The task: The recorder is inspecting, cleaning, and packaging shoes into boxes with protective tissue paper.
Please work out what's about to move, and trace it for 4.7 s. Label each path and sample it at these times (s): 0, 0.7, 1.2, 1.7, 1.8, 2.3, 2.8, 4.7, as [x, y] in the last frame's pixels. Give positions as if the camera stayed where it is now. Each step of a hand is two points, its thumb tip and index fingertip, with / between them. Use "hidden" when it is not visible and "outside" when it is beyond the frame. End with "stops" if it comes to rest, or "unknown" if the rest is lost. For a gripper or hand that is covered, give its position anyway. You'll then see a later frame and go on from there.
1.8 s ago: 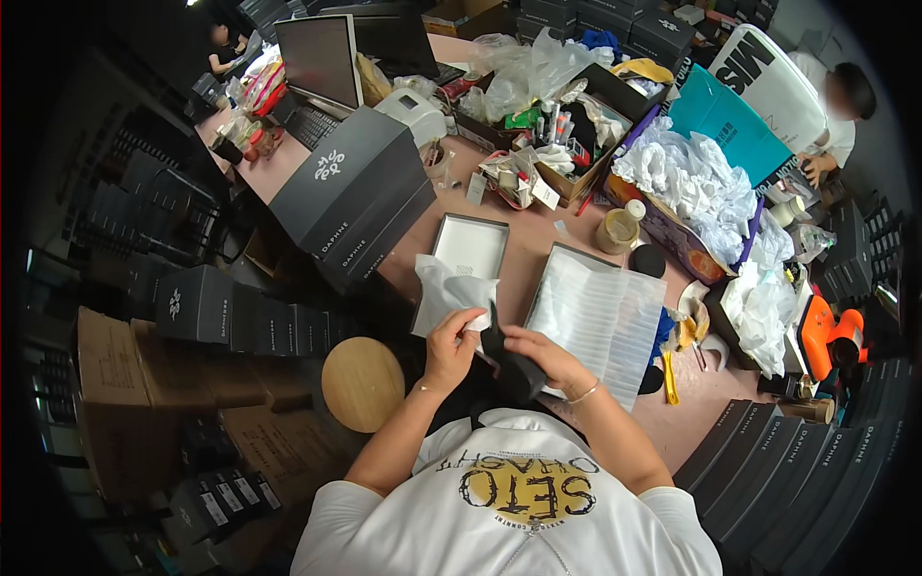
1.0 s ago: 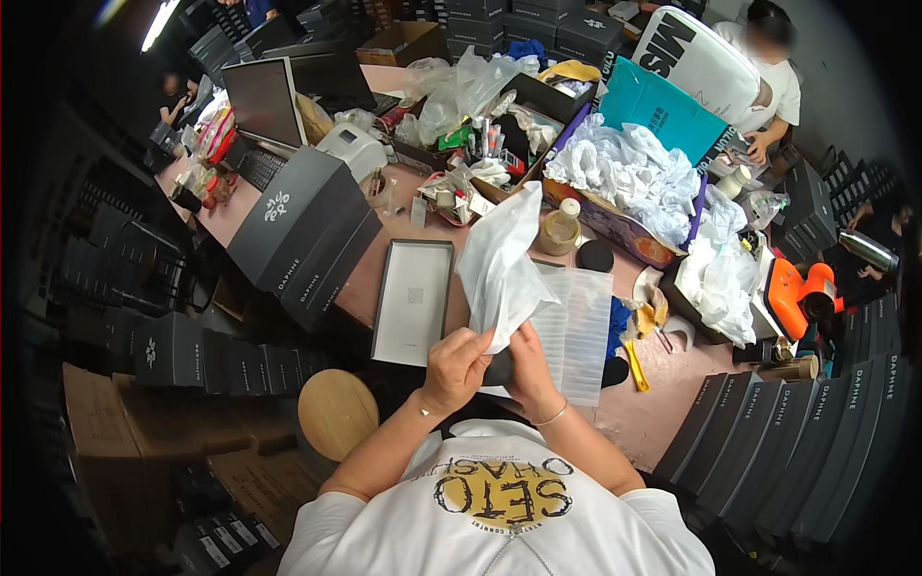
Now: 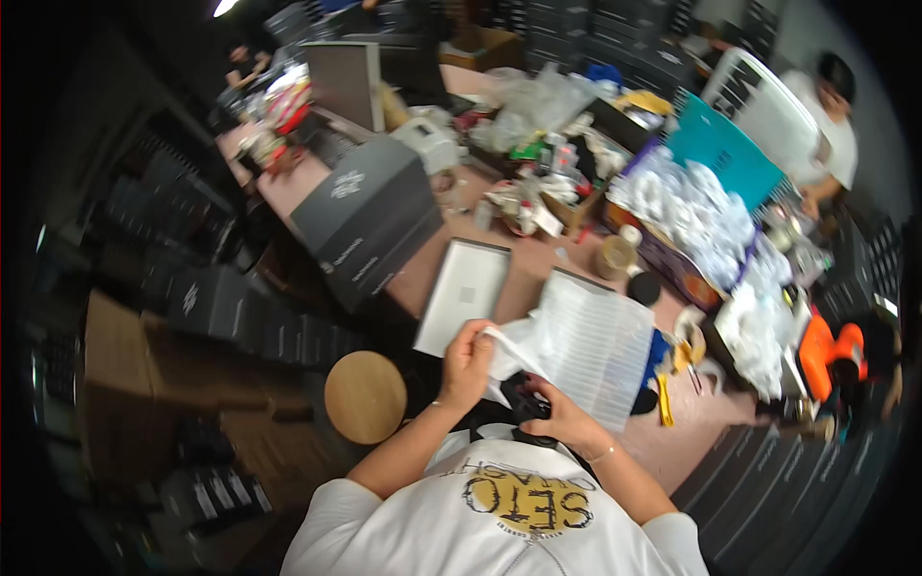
black heeled shoe: [524, 397] [514, 411] [455, 425] hidden hidden hidden hidden hidden
white translucent shoe bag: [516, 353] [479, 359] [421, 407] [417, 443] [419, 454] [423, 467] [450, 476] [534, 442]
left hand: [489, 333]/[495, 329] [496, 391]/[501, 372] [421, 465]/[414, 452] [418, 506]/[408, 499] [425, 523]/[415, 520] [435, 538]/[438, 535] [381, 449]/[386, 419] outside
right hand: [523, 427]/[521, 388] [525, 394]/[513, 387] [462, 423]/[448, 413] [454, 454]/[443, 439] [456, 456]/[445, 441] [458, 471]/[449, 455] [475, 494]/[467, 475] [554, 472]/[541, 458]

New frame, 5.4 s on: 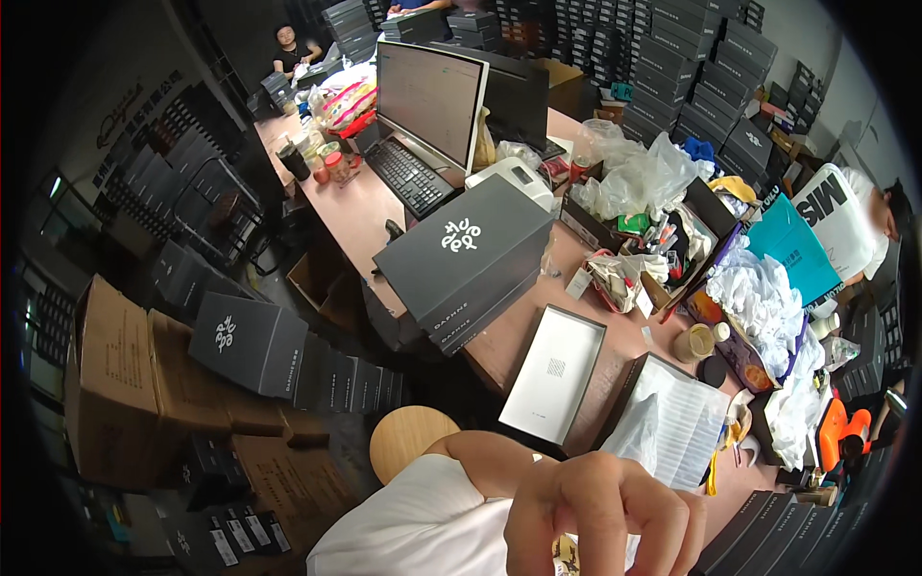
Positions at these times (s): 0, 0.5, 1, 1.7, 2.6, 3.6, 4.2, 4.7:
black heeled shoe: hidden hidden hidden hidden hidden [545, 514] [565, 468] [572, 467]
white translucent shoe bag: [634, 435] [646, 506] [652, 472] [656, 491] [653, 473] [466, 457] [473, 467] [532, 460]
round wooden stool: [413, 444] [413, 444] [422, 447] [454, 481] hidden hidden hidden hidden
left hand: outside [684, 465]/[669, 465] [421, 485]/[407, 496] [451, 510]/[459, 505] [496, 425]/[493, 419] [453, 360]/[455, 348] [527, 454]/[552, 429] [559, 445]/[568, 428]
right hand: [686, 495]/[676, 483] [650, 461]/[637, 452] [647, 466]/[633, 458] [661, 464]/[647, 456] [630, 481]/[621, 471] [546, 514]/[553, 497] [582, 504]/[582, 469] [587, 498]/[584, 471]

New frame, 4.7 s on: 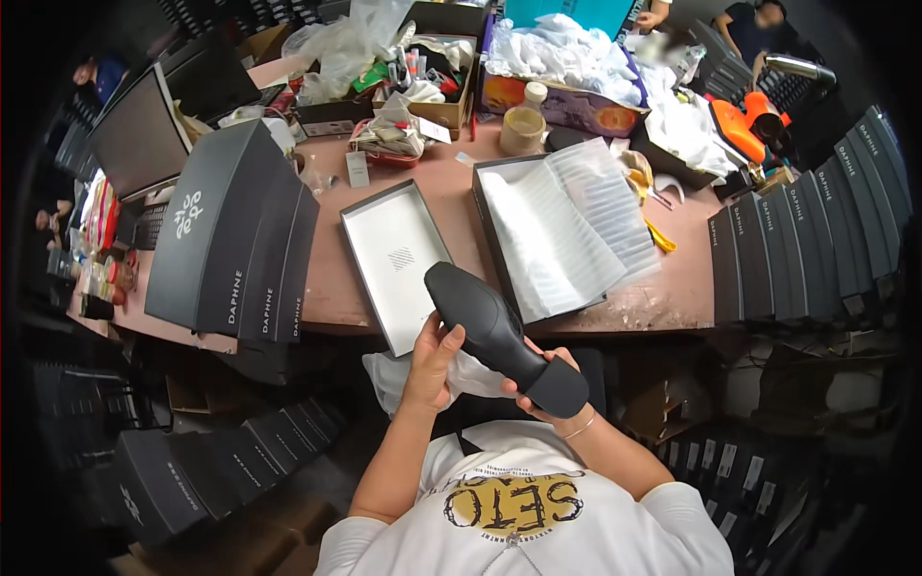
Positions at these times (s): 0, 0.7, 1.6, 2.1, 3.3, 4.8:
black heeled shoe: [501, 337] [416, 321] [515, 304] [459, 295] [614, 253] [526, 324]
white translucent shoe bag: [432, 377] [432, 377] [432, 377] [432, 377] [479, 274] [486, 244]
left hand: [461, 326]/[460, 304] [395, 303]/[430, 302] [503, 282]/[531, 283] [445, 269]/[470, 269] [437, 169]/[430, 161] [447, 289]/[450, 276]
right hand: [553, 353]/[519, 331] [470, 386]/[475, 309] [532, 388]/[550, 310] [540, 306]/[534, 295] [621, 306]/[602, 269] [531, 307]/[509, 295]

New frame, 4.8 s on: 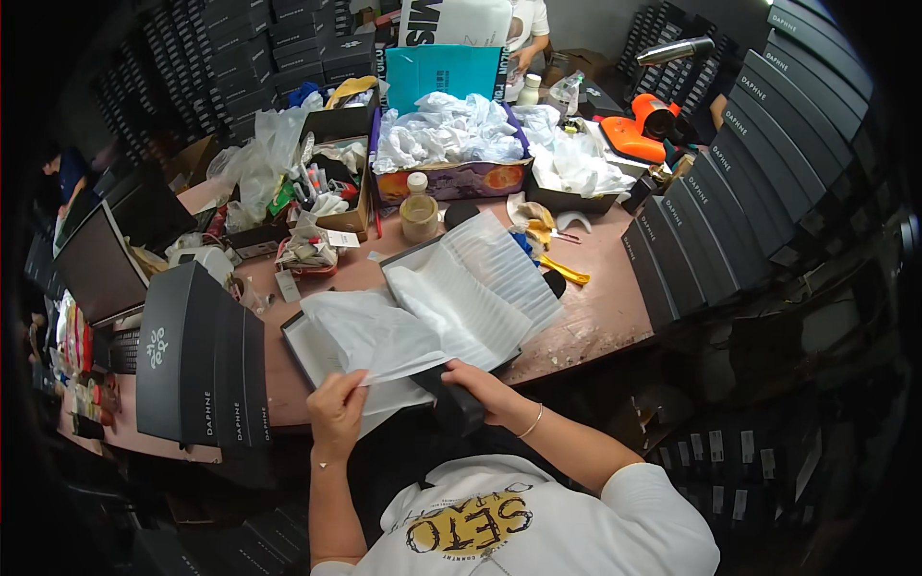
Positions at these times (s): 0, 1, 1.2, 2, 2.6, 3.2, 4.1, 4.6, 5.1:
black heeled shoe: [447, 393] [434, 382] [433, 378] [421, 340] [412, 372] [412, 338] [466, 296] hidden hidden
white translucent shoe bag: [375, 343] [369, 323] [372, 326] [431, 348] [410, 378] [419, 354] [458, 283] [449, 290] [431, 306]
left hand: [363, 383]/[362, 372] [365, 340]/[366, 329] [370, 334]/[371, 324] [504, 464]/[507, 436] [319, 402]/[333, 381] [355, 427]/[375, 398] [461, 326]/[457, 315] [487, 368]/[471, 349] [465, 387]/[458, 362]
right hand: [444, 379]/[428, 372] [452, 363]/[423, 367] [458, 360]/[428, 362] [418, 333]/[394, 323] [425, 365]/[402, 351] [399, 373]/[380, 355] [477, 333]/[483, 293] [486, 330]/[470, 303] [462, 356]/[449, 326]

